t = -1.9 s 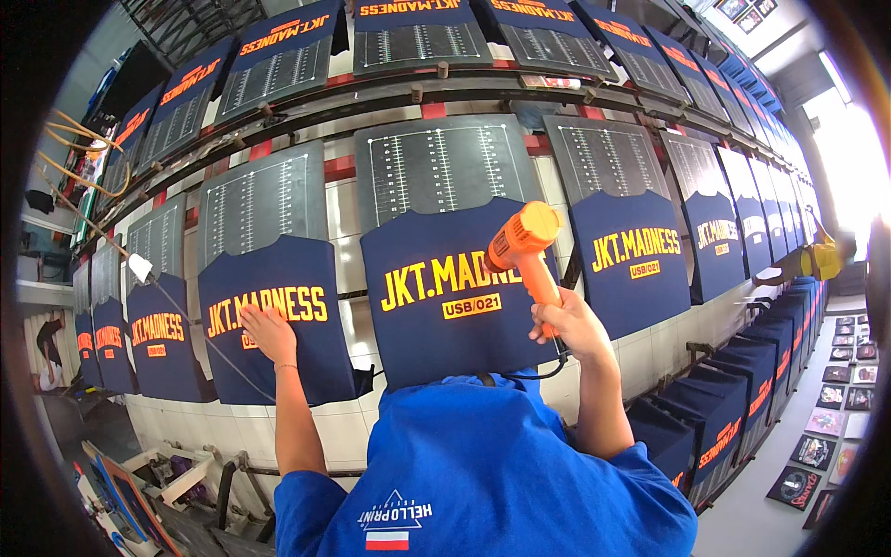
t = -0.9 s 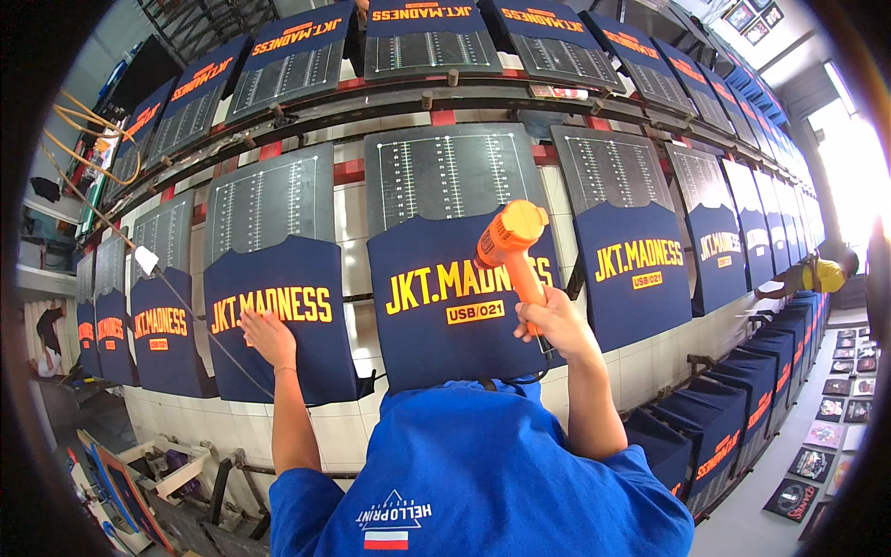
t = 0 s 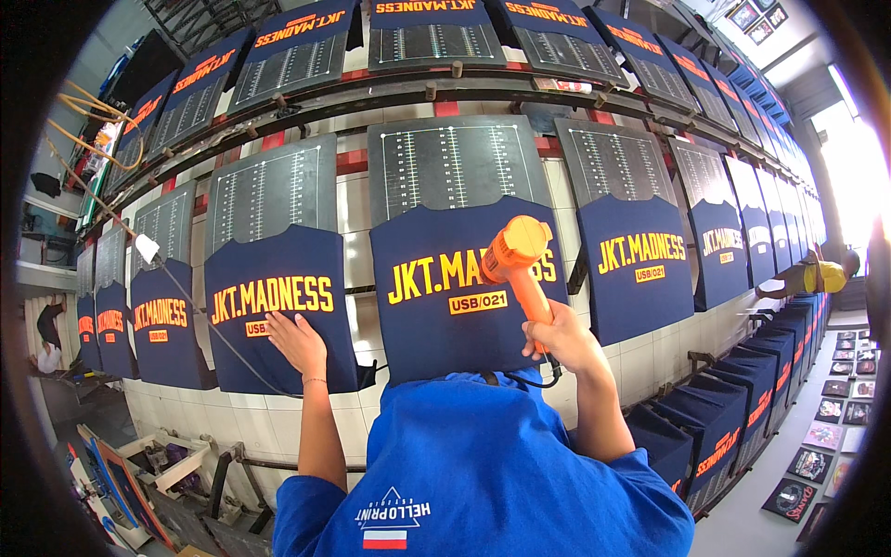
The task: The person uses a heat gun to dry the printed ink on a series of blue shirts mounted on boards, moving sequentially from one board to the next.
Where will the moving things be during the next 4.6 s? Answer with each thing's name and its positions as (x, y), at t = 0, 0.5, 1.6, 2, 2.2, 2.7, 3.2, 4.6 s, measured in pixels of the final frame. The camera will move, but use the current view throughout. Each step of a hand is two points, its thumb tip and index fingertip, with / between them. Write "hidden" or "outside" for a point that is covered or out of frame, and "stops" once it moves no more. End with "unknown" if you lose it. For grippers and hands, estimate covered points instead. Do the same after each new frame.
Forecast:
orange heat gun: (518, 259) (531, 263) (500, 250) (495, 266) (496, 250) (501, 236) (510, 268) (480, 242)
left hand: (297, 317)/(272, 312) (277, 331)/(255, 329) (305, 335)/(281, 329) (264, 311)/(244, 313) (286, 300)/(263, 297) (322, 290)/(298, 276) (320, 274)/(297, 259) (321, 306)/(297, 290)
right hand: (523, 325)/(525, 322) (534, 329)/(533, 322) (510, 315)/(510, 310) (509, 332)/(510, 326) (506, 314)/(506, 309) (507, 297)/(508, 291) (517, 335)/(518, 328) (499, 305)/(500, 302)

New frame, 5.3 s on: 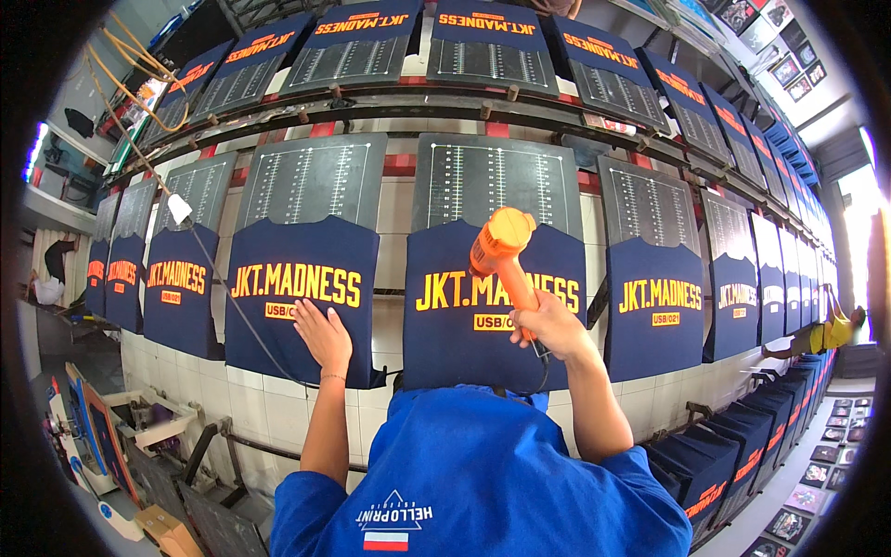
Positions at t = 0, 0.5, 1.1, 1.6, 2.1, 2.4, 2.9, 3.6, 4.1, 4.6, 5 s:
orange heat gun: (504, 252) (503, 283) (491, 290) (479, 284) (475, 262) (488, 261) (472, 259) (457, 267) (450, 289) (463, 288) (437, 288)
left hand: (329, 311)/(302, 300) (283, 303)/(261, 302) (302, 310)/(278, 308) (328, 319)/(302, 309) (352, 316)/(325, 301) unknown
right hand: (512, 316)/(512, 311) (516, 347)/(518, 342) (504, 356)/(504, 347) (493, 349)/(494, 340) (487, 326)/(486, 317) (496, 324)/(495, 315) (483, 322)/(483, 314) (474, 331)/(476, 323) (473, 354)/(473, 344) (483, 353)/(483, 344) (459, 352)/(462, 343)

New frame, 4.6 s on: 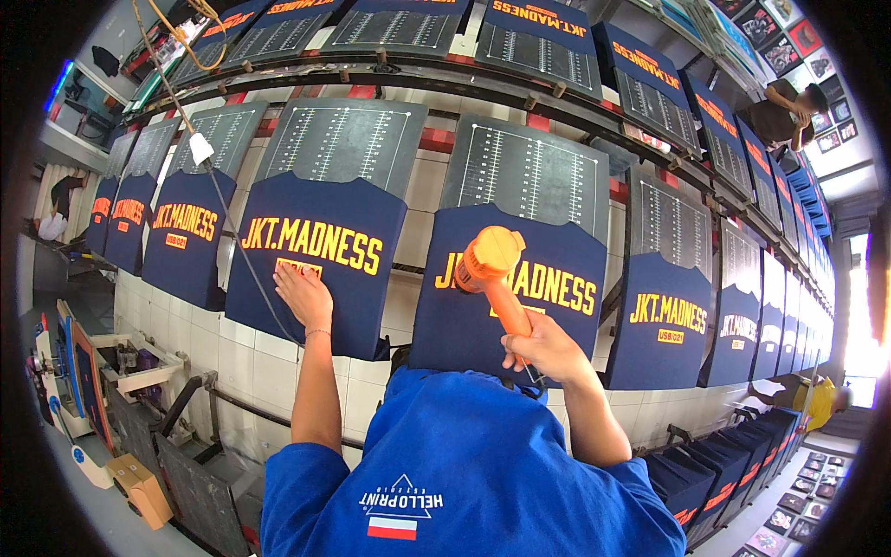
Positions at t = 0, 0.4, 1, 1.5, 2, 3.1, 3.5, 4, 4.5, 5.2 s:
orange heat gun: (491, 272) (465, 267) (464, 270) (481, 245) (483, 239) (485, 245) (533, 293) (528, 299) (528, 302) (546, 303)
left hand: (304, 267)/(281, 263) (320, 274)/(298, 268) (332, 275)/(306, 265) (353, 251)/(326, 237) (348, 271)/(324, 253) (334, 287)/(308, 274) (348, 292)/(324, 274) (358, 300)/(337, 279) (358, 300)/(339, 279) unknown
right hand: (503, 340)/(502, 331) (478, 335)/(480, 327) (480, 340)/(482, 331) (488, 311)/(488, 302) (489, 306)/(489, 294) (488, 311)/(491, 305) (536, 359)/(537, 355) (530, 364)/(532, 361) (530, 367)/(534, 365) (540, 369)/(542, 364)

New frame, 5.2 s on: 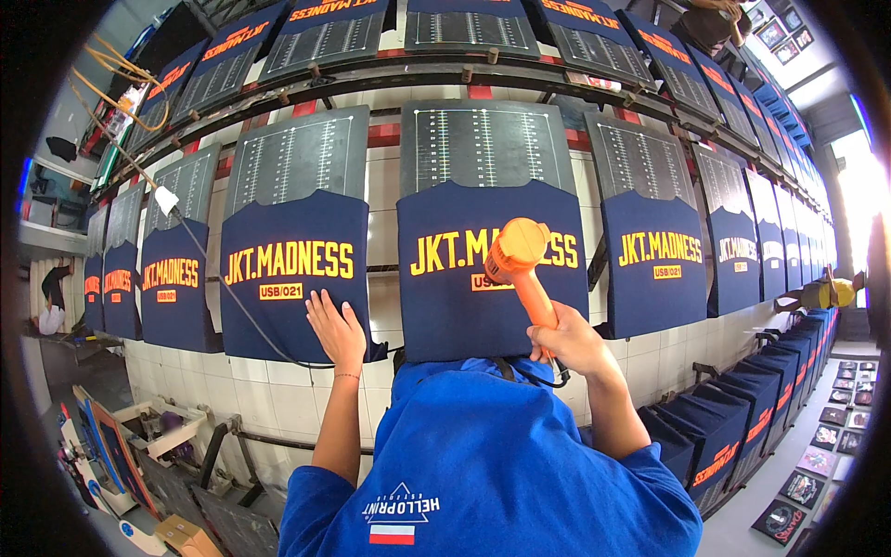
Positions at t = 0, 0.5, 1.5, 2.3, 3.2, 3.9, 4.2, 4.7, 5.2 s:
orange heat gun: (519, 263) (527, 266) (555, 263) (564, 272) (545, 271) (498, 269) (495, 260) (644, 278) (720, 329)
black power cord with white plug: (235, 299) (235, 299) (235, 299) (235, 299) (235, 299) (217, 291) (260, 296) (507, 354) (727, 371)
right hand: (529, 331)/(531, 326) (542, 330)/(542, 327) (554, 329)/(554, 324) (570, 334)/(568, 327) (546, 336)/(546, 329) (516, 334)/(513, 323) (512, 327)/(516, 319) (640, 338)/(627, 323) (708, 372)/(701, 355)

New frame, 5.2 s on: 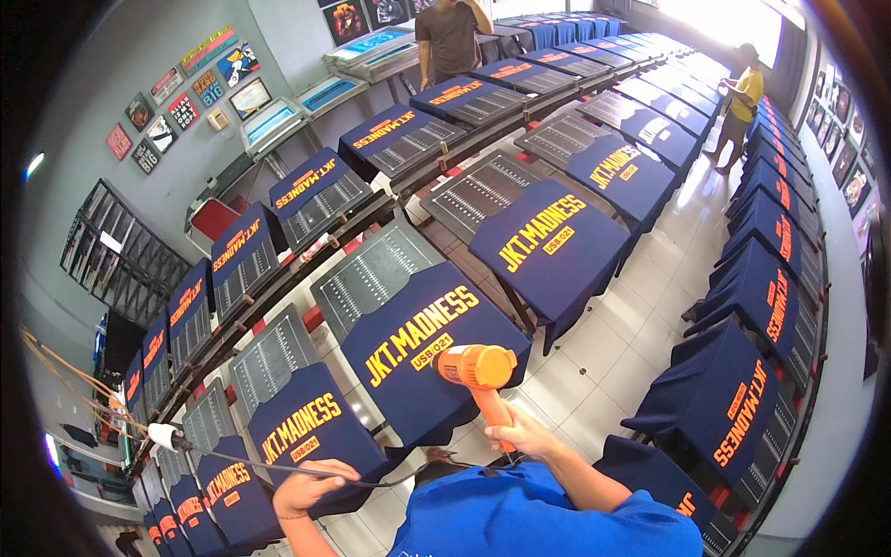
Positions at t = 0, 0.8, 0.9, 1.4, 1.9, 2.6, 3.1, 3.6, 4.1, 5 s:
orange heat gun: (477, 375) (467, 299) (460, 290) (442, 255) (443, 248) (448, 255) (468, 253) (467, 256) (465, 257) (457, 260)
black power cord with white plug: (292, 469) (345, 474) (342, 482) (333, 491) (329, 489) (292, 463) stops
left hand: (347, 484)/(355, 480) (372, 483)/(380, 482) (368, 487)/(375, 487) (346, 490)/(355, 495) (344, 489)/(337, 495) (330, 435)/(313, 445) (319, 432)/(302, 443) (327, 417)/(310, 421) (326, 425)/(310, 432) (330, 439)/(314, 447)
right hand: (483, 432)/(480, 414) (484, 352)/(479, 340) (480, 339)/(477, 329) (464, 283)/(471, 287) (466, 282)/(472, 284) (466, 290)/(471, 294) (484, 291)/(487, 293) (483, 289)/(488, 292) (482, 291)/(485, 292) (477, 294)/(481, 295)

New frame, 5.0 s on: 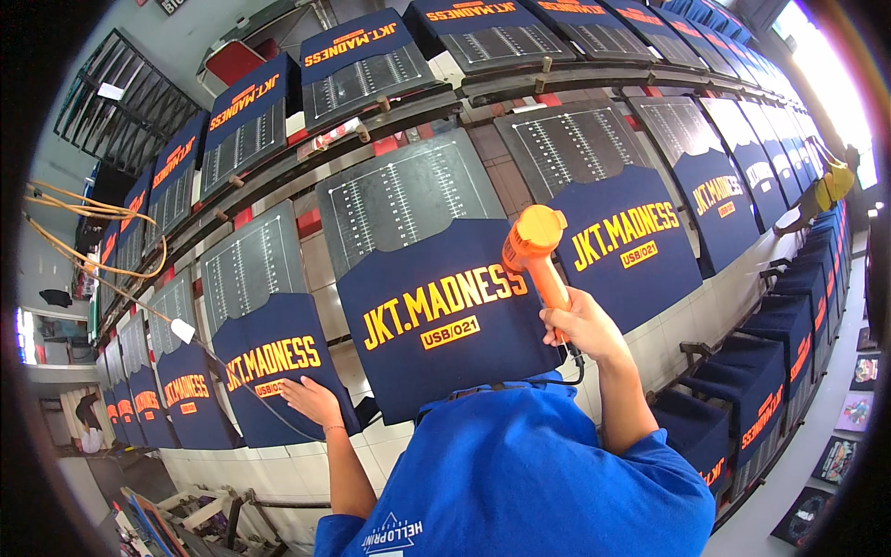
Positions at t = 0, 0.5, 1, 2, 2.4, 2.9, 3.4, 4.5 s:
orange heat gun: (535, 251) (546, 261) (557, 272) (531, 274) (534, 278) (531, 273) (528, 272) (601, 271)
left hand: (301, 378)/(282, 380) (280, 378)/(264, 386) (292, 373)/(273, 379) (284, 385)/(267, 393) (297, 376)/(279, 381) (293, 385)/(277, 392) (294, 385)/(278, 391) (296, 387)/(287, 394)
right hand: (543, 313)/(545, 311) (554, 323)/(556, 320) (563, 335)/(565, 331) (544, 337)/(546, 334) (551, 340)/(552, 333) (542, 336)/(543, 329) (538, 338)/(537, 330) (599, 367)/(582, 356)

